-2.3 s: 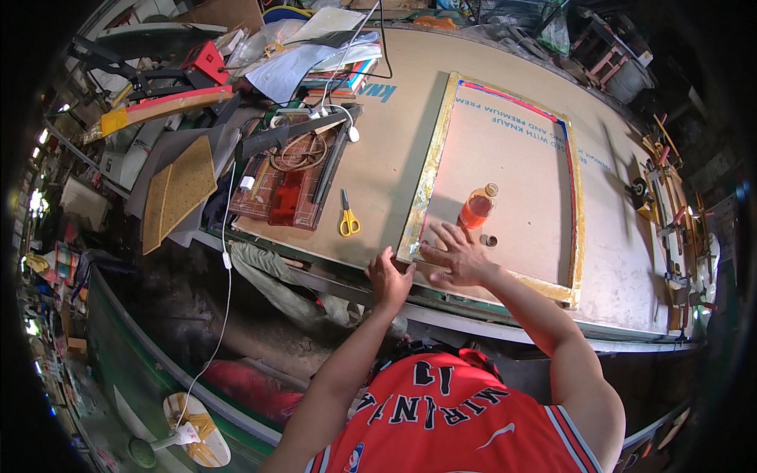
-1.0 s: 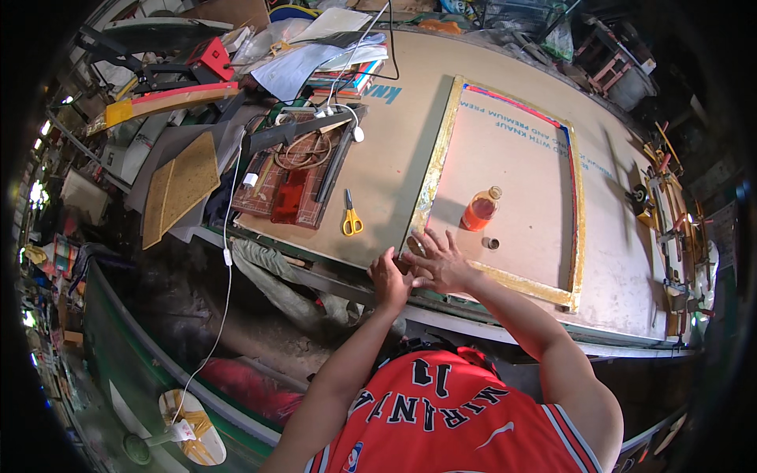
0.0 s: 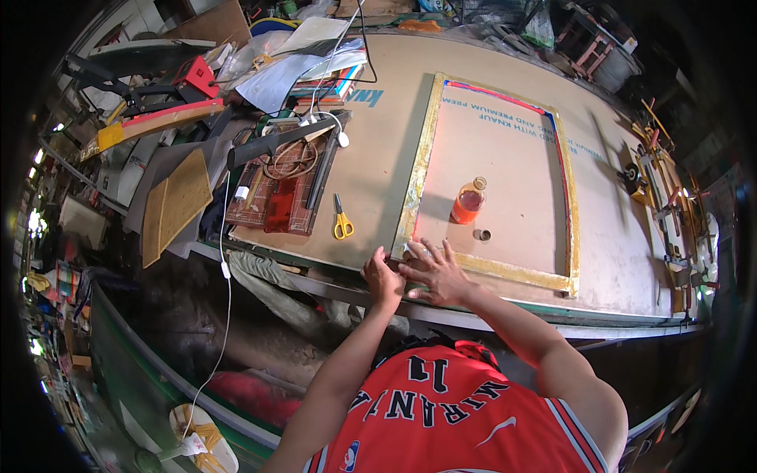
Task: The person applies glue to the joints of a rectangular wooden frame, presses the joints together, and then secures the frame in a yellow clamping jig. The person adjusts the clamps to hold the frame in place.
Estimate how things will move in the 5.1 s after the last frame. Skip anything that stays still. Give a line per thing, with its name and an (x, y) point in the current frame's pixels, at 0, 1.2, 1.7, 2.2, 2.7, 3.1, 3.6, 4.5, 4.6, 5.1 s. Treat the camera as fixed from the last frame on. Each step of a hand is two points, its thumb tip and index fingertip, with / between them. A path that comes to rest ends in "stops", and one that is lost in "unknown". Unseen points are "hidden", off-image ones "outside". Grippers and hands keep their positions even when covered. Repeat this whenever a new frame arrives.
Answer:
rectangular wooden frame: (492, 180) (492, 180) (492, 180) (492, 180) (492, 180) (492, 180) (492, 180) (494, 183) (499, 182) (508, 183)
left hand: (405, 265)/(380, 247) (406, 263)/(380, 246) (403, 262)/(378, 246) (404, 261)/(379, 245) (404, 262)/(380, 246) (403, 261)/(378, 245) (402, 261)/(378, 246) (408, 266)/(386, 254) (419, 274)/(401, 262) (437, 295)/(432, 277)
right hand: (410, 292)/(406, 259) (450, 294)/(456, 264) (439, 285)/(451, 256) (458, 273)/(473, 248) (455, 282)/(469, 254) (471, 287)/(491, 259) (461, 299)/(484, 271) (484, 280)/(488, 240) (496, 279)/(498, 241) (500, 280)/(515, 246)

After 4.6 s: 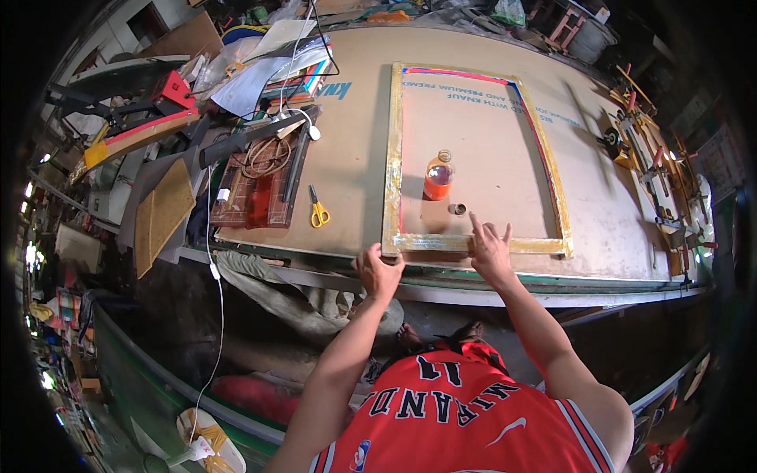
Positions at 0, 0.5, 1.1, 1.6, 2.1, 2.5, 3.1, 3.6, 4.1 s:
rectangular wooden frame: (472, 157) (480, 157) (498, 149) stops
glass glue bottle with orange label: (439, 177) (439, 177) (445, 171) (521, 209) (500, 237) stops
left hand: (399, 255)/(379, 244) (420, 275)/(412, 256) (427, 271)/(409, 250) (452, 253)/(448, 228) (433, 259)/(427, 240) stops
right hand: (478, 253)/(475, 214) (481, 253)/(492, 217) (436, 185)/(463, 150) (526, 224)/(527, 175) (517, 243)/(504, 206) (517, 242)/(503, 206) (517, 244)/(504, 207) (517, 246)/(505, 208) (516, 252)/(507, 208)

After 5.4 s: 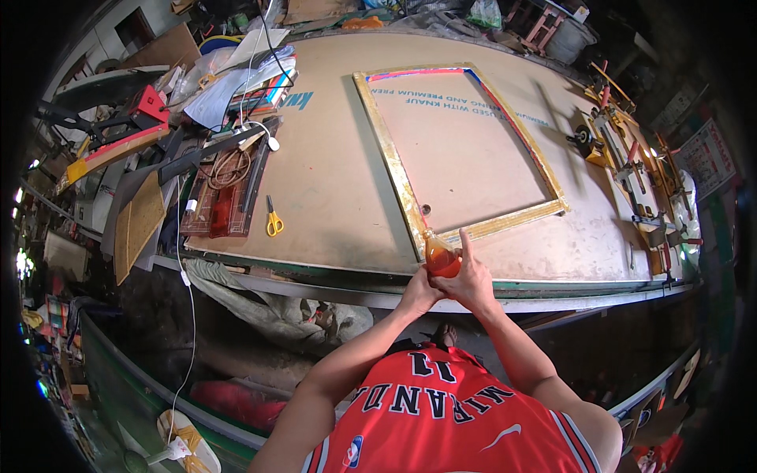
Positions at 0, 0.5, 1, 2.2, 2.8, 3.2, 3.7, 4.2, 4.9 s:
glass glue bottle with orange label: (441, 258) (439, 276) (419, 272) (360, 226) stops
left hand: (455, 288)/(449, 262) (454, 296)/(440, 266) (434, 296)/(417, 272) (369, 259)/(340, 241) stops
right hand: (438, 280)/(468, 231) (438, 264)/(432, 229) (438, 250)/(430, 232) (440, 287)/(429, 253) (427, 255)/(416, 227) (427, 256)/(412, 231) (437, 261)/(418, 238) (431, 273)/(416, 247) (428, 213)/(423, 177)

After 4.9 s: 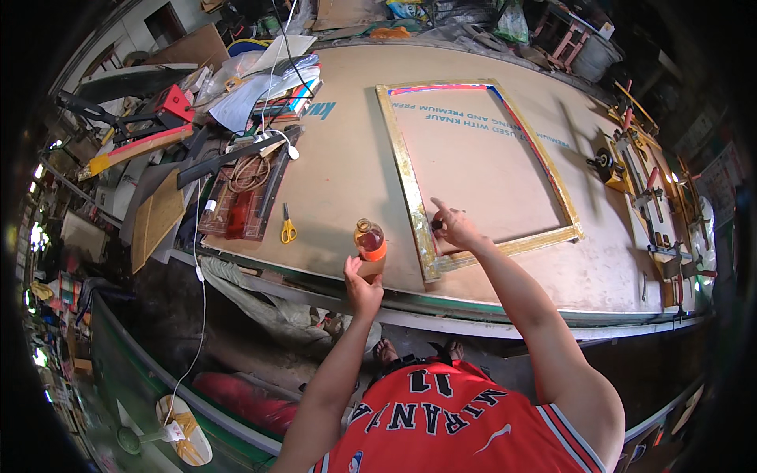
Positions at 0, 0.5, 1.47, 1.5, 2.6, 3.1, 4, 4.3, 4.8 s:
rectangular wooden frame: (475, 171) (475, 171) (475, 171) (475, 171) (475, 171) (486, 176) (536, 208) (530, 222) (577, 202)
glass glue bottle with orange label: (370, 241) (380, 245) (390, 250) (391, 251) (397, 247) stops
small bottle cap: (436, 225) (396, 222) (389, 235) (390, 237) (394, 232) stops
left hand: (381, 273)/(351, 255) (395, 260)/(372, 240) (408, 264)/(391, 240) (408, 266)/(391, 242) (389, 276)/(373, 252) (422, 294)/(428, 292) (500, 244)/(513, 260) (467, 256)/(484, 271) (503, 253)/(524, 268)
right hand: (439, 231)/(436, 196) (398, 234)/(395, 187) (397, 247)/(380, 196) (397, 249)/(380, 198) (428, 251)/(460, 218) (447, 267)/(472, 223) (638, 286)/(634, 289) (646, 288)/(628, 280) (682, 287)/(664, 271)

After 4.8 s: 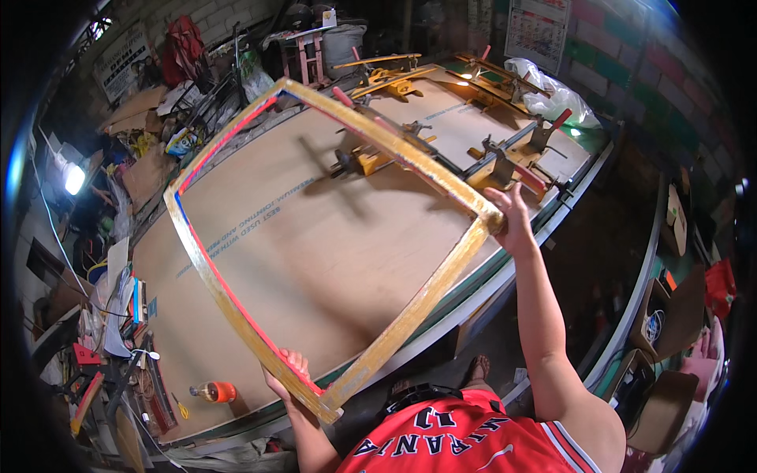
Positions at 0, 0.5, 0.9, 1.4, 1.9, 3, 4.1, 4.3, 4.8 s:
rectangular wooden frame: (323, 236) (512, 138) (526, 122) (500, 100) (484, 101) (474, 105) (481, 104) stops
left hand: (262, 355)/(284, 354) (416, 220)/(443, 223) (458, 154)/(480, 158) (448, 116)/(461, 120) (431, 122)/(442, 124) (404, 150)/(425, 140) (470, 160)/(466, 171) (469, 160)/(467, 170) (466, 157)/(466, 164)
right hand: (519, 183)/(483, 191) (644, 151)/(618, 146) (634, 119)/(616, 122) (589, 86)/(574, 93) (563, 85)/(553, 92) (552, 94)/(541, 100) (536, 118)/(521, 117) stops

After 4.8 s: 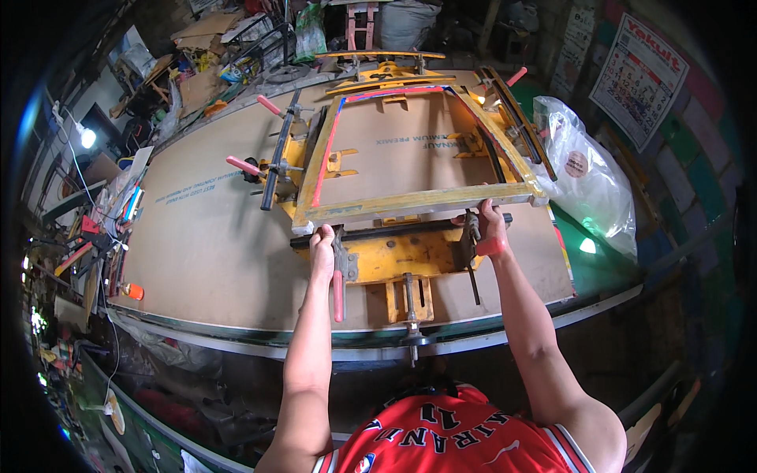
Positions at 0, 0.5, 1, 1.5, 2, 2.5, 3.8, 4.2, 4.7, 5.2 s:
left hand: (324, 221)/(334, 226) (322, 222)/(336, 227) (327, 233)/(335, 233) (329, 240)/(333, 237) (326, 243)/(331, 237) (324, 237)/(328, 234) (334, 237)/(340, 237) (321, 251)/(326, 249) (318, 255)/(308, 246) (316, 249)/(314, 246)
right hand: (486, 196)/(475, 188) (481, 199)/(476, 202) (478, 204)/(478, 207) (475, 208)/(476, 212) (475, 211)/(472, 216) (471, 210)/(467, 222) (467, 221)/(468, 227) (464, 219)/(464, 226) (491, 230)/(511, 224) (497, 232)/(527, 211)

